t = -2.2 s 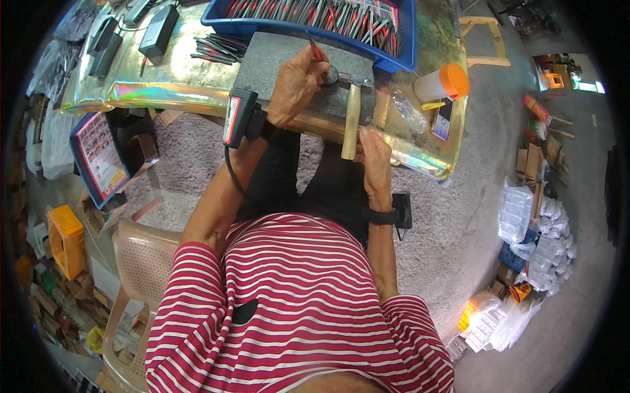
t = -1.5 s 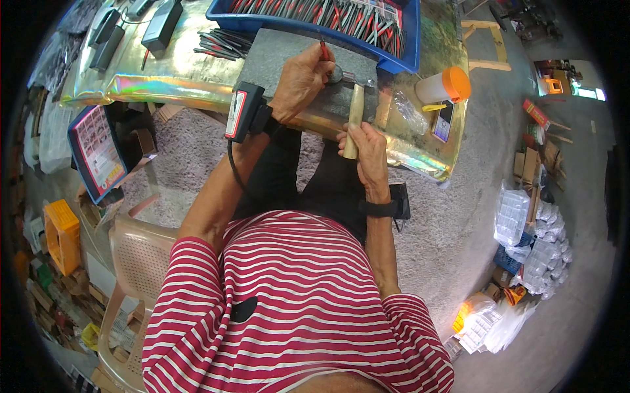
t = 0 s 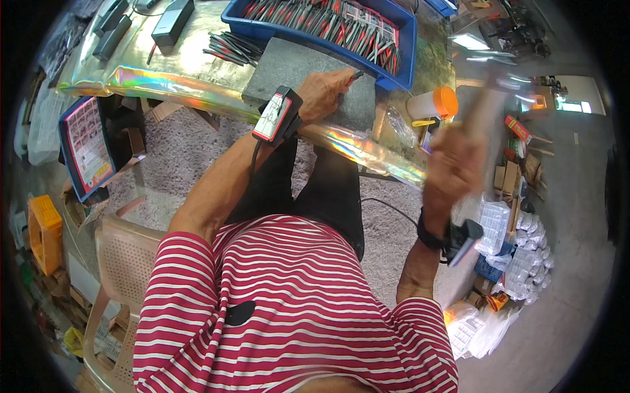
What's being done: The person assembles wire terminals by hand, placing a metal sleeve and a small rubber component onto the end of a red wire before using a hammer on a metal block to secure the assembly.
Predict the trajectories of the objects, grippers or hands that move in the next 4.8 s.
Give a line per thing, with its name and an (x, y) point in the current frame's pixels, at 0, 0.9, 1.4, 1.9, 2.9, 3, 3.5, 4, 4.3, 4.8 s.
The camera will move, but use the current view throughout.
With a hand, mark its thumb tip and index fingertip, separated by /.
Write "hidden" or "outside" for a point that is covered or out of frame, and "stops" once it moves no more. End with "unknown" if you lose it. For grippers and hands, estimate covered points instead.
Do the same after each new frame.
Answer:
wooden-handled hammer: (479, 120) (399, 112) (362, 124) (357, 120) stops
red and black probe tool: (351, 80) (349, 79) (350, 51) hidden hidden hidden hidden hidden hidden hidden
red and black probe tool: hidden hidden hidden hidden hidden hidden hidden hidden (210, 64) (293, 86)
left hand: (343, 86)/(348, 80) (340, 85)/(343, 80) (351, 64)/(350, 58) (361, 39)/(352, 34) (319, 32)/(320, 28) (270, 37)/(271, 32) (226, 62)/(229, 60) (223, 63)/(209, 54) (221, 67)/(216, 64) (298, 85)/(305, 82)
right hand: (448, 135)/(445, 128) (393, 124)/(385, 125) (353, 130)/(337, 141) (379, 134)/(374, 137) (381, 125)/(386, 126) (380, 124)/(386, 126) (385, 126)/(387, 129) (388, 127)/(386, 127) (390, 126)/(389, 125) (363, 111)/(359, 110)

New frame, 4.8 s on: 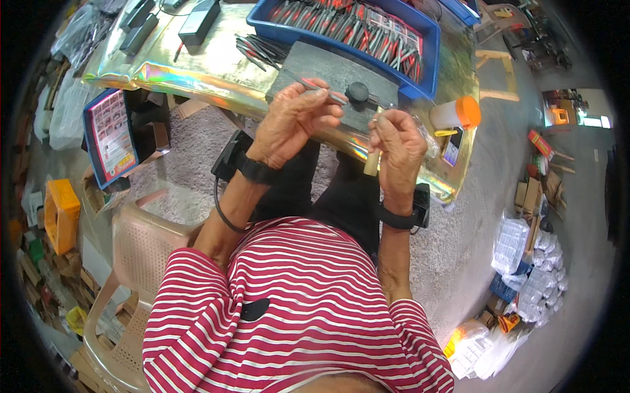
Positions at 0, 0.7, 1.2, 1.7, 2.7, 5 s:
wooden-handled hammer: (376, 133) (376, 133) (376, 133) (376, 133) (376, 133) (420, 118)
red and black probe tool: (315, 89) (341, 108) (332, 101) (329, 96) (350, 71) (368, 85)
left hand: (321, 88)/(327, 85) (343, 109)/(351, 103) (348, 107)/(348, 100) (348, 106)/(353, 108) (358, 80)/(357, 82) (361, 88)/(366, 84)
right hand: (384, 118)/(381, 117) (383, 126)/(378, 125) (379, 124)/(377, 125) (370, 120)/(367, 122) (392, 139)/(385, 141) (421, 134)/(407, 143)

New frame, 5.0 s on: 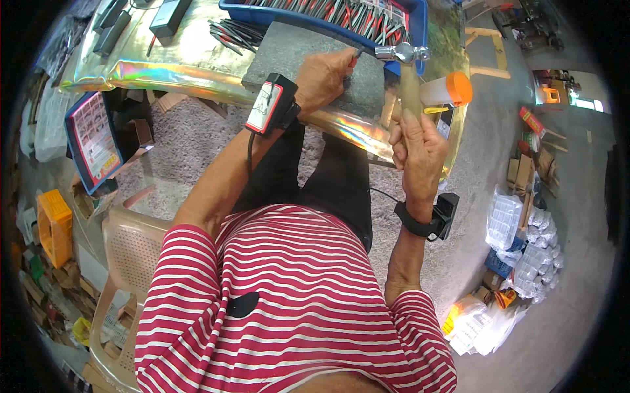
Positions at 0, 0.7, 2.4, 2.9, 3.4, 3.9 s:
wooden-handled hammer: (411, 96) (418, 89) (369, 106) stops
red and black probe tool: (352, 63) (358, 65) (381, 25) hidden hidden hidden
left hand: (345, 66)/(351, 62) (346, 72)/(352, 66) (379, 33)/(371, 33) (391, 34)/(384, 32) (394, 33)/(387, 27) (296, 30)/(291, 22)
right hand: (412, 113)/(396, 123) (421, 116)/(422, 115) (361, 120)/(350, 131) (401, 119)/(398, 117) (398, 111)/(400, 107) (401, 108)/(402, 106)

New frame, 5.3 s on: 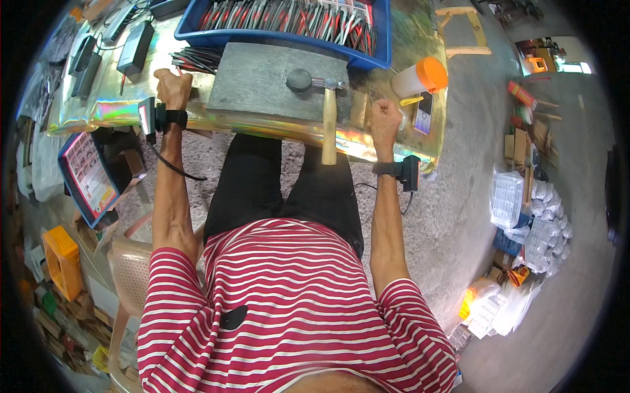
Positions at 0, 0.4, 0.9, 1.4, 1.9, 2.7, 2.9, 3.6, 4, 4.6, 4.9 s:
red and black probe tool: (178, 71) (186, 85) (181, 86) (249, 110) (268, 116) (267, 104) (268, 97) (288, 58) stops
left hand: (184, 74)/(166, 74) (189, 76)/(184, 80) (191, 86)/(195, 82) (244, 103)/(258, 102) (259, 109)/(274, 110) (278, 111)/(286, 106) (284, 108)/(288, 102) (300, 65)/(299, 64) stops
right hand: (374, 104)/(374, 105) (381, 107)/(381, 104) (367, 104)/(365, 99) (299, 122)/(294, 115) (306, 129)/(304, 118) (304, 125)/(306, 116) (306, 121)/(308, 113) (344, 116)/(344, 106) (345, 129)/(338, 135) (327, 127)/(317, 130) (328, 125)/(318, 126)

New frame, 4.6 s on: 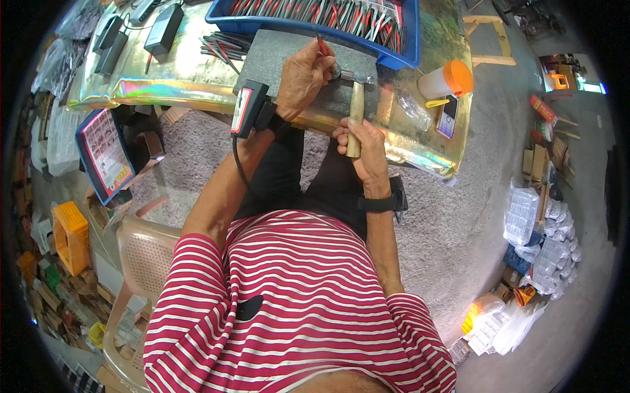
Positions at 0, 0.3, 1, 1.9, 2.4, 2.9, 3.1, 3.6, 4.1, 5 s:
wooden-handled hammer: (357, 108) (355, 109) (373, 105) (504, 58) (480, 78) (378, 96) (363, 97) (355, 105) stops
red and black probe tool: (324, 49) (323, 49) (337, 55) (348, 57) (352, 60) (350, 60) (343, 56) (370, 18) hidden hidden
left hand: (332, 58)/(332, 58) (333, 58)/(332, 58) (335, 66)/(338, 59) (340, 68)/(342, 61) (343, 70)/(346, 61) (344, 68)/(342, 63) (337, 67)/(337, 62) (368, 27)/(364, 27) (382, 30)/(381, 16) (229, 49)/(221, 39)
right hand: (353, 120)/(342, 123) (354, 119)/(344, 120) (381, 116)/(367, 123) (459, 108)/(455, 101) (460, 124)/(452, 112) (383, 112)/(371, 125) (364, 107)/(350, 117) (344, 130)/(346, 133) (396, 124)/(391, 126) (396, 101)/(398, 101)

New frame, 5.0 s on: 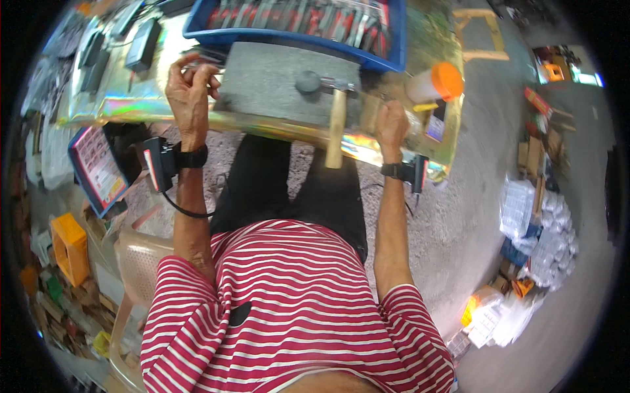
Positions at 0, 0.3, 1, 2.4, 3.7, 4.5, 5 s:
red and black probe tool: hidden hidden hidden (287, 98) (296, 113) (287, 82) (298, 61)
left hand: (208, 64)/(200, 54) (194, 93)/(189, 86) (207, 71)/(195, 64) (299, 107)/(302, 89) (294, 111)/(312, 110) (300, 87)/(306, 85) (310, 70)/(310, 70)
right hand: (385, 106)/(387, 106) (386, 109)/(394, 110) (388, 108)/(391, 114) (357, 123)/(355, 112) (331, 123)/(332, 124) (326, 107)/(319, 100) (334, 112)/(327, 98)

